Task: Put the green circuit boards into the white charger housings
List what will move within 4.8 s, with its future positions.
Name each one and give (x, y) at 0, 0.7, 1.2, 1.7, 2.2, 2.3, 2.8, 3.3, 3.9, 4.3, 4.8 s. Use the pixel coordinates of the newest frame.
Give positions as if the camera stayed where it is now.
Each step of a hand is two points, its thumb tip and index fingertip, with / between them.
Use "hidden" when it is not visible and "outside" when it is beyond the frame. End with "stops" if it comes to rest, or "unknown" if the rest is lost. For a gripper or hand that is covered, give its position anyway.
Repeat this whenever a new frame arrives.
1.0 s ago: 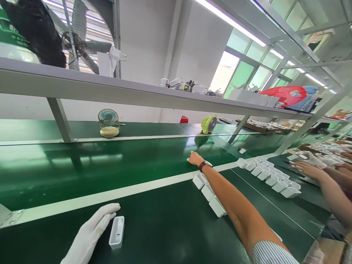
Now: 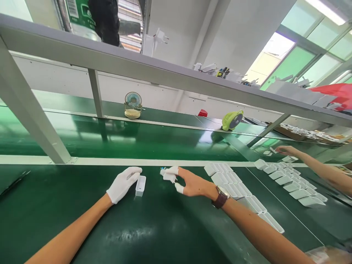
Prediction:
white charger housing: (141, 186) (140, 184) (142, 185) (142, 189) (144, 192) (144, 192) (143, 195) (143, 196) (145, 196) (146, 193) (142, 190)
green circuit board with white plug: (167, 175) (164, 203) (167, 185) (164, 181) (158, 185) (158, 186) (155, 189) (154, 190) (154, 191) (154, 191) (141, 189)
left hand: (139, 172)/(142, 170) (143, 194)/(143, 168) (142, 195)/(146, 171) (144, 198)/(143, 177) (147, 200)/(147, 179) (147, 199)/(147, 179) (148, 198)/(149, 181) (147, 199)/(149, 182) (149, 199)/(151, 183) (149, 202)/(151, 184) (143, 185)/(144, 178)
right hand: (178, 184)/(167, 174) (170, 202)/(162, 191) (164, 186)/(163, 170) (164, 189)/(164, 173) (165, 198)/(164, 183) (164, 198)/(163, 183) (162, 200)/(159, 183) (160, 202)/(157, 183) (158, 203)/(155, 184) (160, 200)/(156, 186) (153, 195)/(145, 183)

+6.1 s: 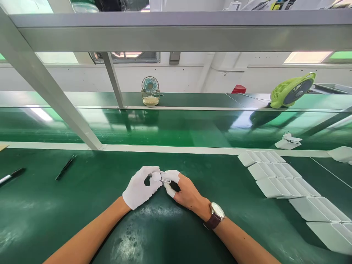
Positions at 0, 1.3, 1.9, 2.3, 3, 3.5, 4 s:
green circuit board with white plug: (158, 177) (158, 178) (158, 178) (158, 178) (158, 177) (162, 172) (164, 171)
left hand: (156, 180)/(158, 168) (156, 182)/(158, 170) (156, 182)/(158, 171) (156, 182)/(158, 171) (156, 185)/(154, 163) (159, 184)/(154, 160) (166, 188)/(164, 169)
right hand: (168, 182)/(161, 175) (165, 186)/(169, 179) (168, 185)/(170, 182) (168, 185)/(168, 178) (169, 183)/(161, 176) (168, 181)/(162, 175) (169, 175)/(162, 177)

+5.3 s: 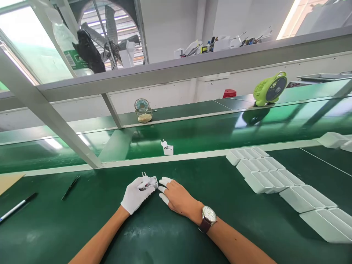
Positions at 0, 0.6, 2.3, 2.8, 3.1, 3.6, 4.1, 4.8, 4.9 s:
white charger housing: (152, 183) (153, 184) (139, 147) stops
green circuit board with white plug: (147, 181) (148, 182) (135, 144) stops
white charger housing: (255, 183) (255, 183) (255, 183) (255, 183) (254, 185) (168, 163) (165, 175) stops
left hand: (153, 186)/(151, 179) (152, 186)/(150, 180) (166, 149)/(164, 148) (250, 201)/(258, 194) (262, 208)/(267, 199) (167, 163)/(163, 168) (159, 175)/(158, 164) stops
right hand: (162, 194)/(160, 190) (162, 193)/(159, 190) (155, 199)/(159, 192) unknown

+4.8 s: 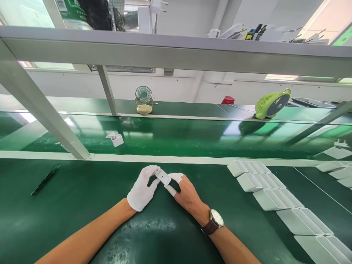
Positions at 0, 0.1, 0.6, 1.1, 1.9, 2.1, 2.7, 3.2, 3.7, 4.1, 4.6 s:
white charger housing: (163, 177) (163, 177) (162, 177) (161, 178) (159, 176) (159, 175) (157, 175) (158, 174) (156, 177) (155, 178) (157, 176)
left hand: (156, 177)/(157, 167) (155, 176)/(157, 167) (155, 176)/(161, 167) (153, 176)/(161, 168) (160, 179)/(163, 171) (160, 179)/(160, 166) (160, 180)/(159, 167) (159, 179)/(160, 167) (160, 180)/(159, 167) (161, 182)/(157, 169) (162, 182)/(157, 162)
right hand: (168, 184)/(167, 176) (168, 183)/(166, 178) (167, 186)/(165, 182) (167, 186)/(163, 184) (167, 186)/(161, 179) (165, 188)/(159, 182) (161, 193)/(160, 192) (161, 193)/(159, 192) (162, 193)/(162, 191) (167, 182)/(168, 180) (179, 178)/(178, 171)

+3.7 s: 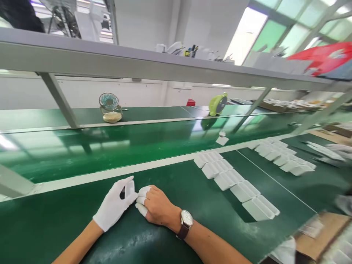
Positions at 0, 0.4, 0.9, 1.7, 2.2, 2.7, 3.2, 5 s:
left hand: (133, 192)/(132, 178) (135, 194)/(130, 180) (136, 193)/(130, 173) (120, 178)/(124, 175) (121, 179)/(114, 198) (123, 178)/(116, 194) (122, 180)/(121, 178) (125, 183)/(122, 183)
right hand: (138, 205)/(138, 203) (142, 192)/(143, 189) (154, 183)/(153, 176) (148, 182)/(146, 176) (143, 194)/(139, 186) (143, 192)/(139, 187) stops

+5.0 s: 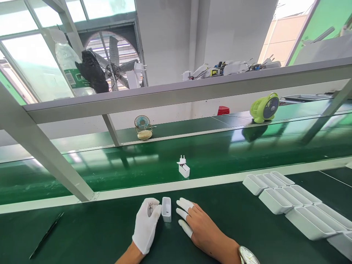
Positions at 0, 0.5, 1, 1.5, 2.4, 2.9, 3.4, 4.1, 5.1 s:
white charger housing: (166, 209) (166, 207) (166, 207) (168, 213) (168, 208) (168, 209) (170, 215) (168, 210) (167, 207)
left hand: (161, 204)/(158, 203) (169, 213)/(165, 193) (169, 213)/(166, 196) (172, 221)/(170, 202) (172, 219)/(168, 197) (171, 219)/(168, 197) (178, 234)/(170, 206) (171, 221)/(169, 198) (168, 216)/(167, 195)
right hand: (182, 217)/(175, 213) (181, 218)/(174, 210) (182, 217)/(173, 209) (183, 217)/(175, 211) (185, 215)/(181, 218) (185, 216)/(177, 212) (185, 217)/(177, 213) (184, 217)/(176, 213) (184, 216)/(178, 215)

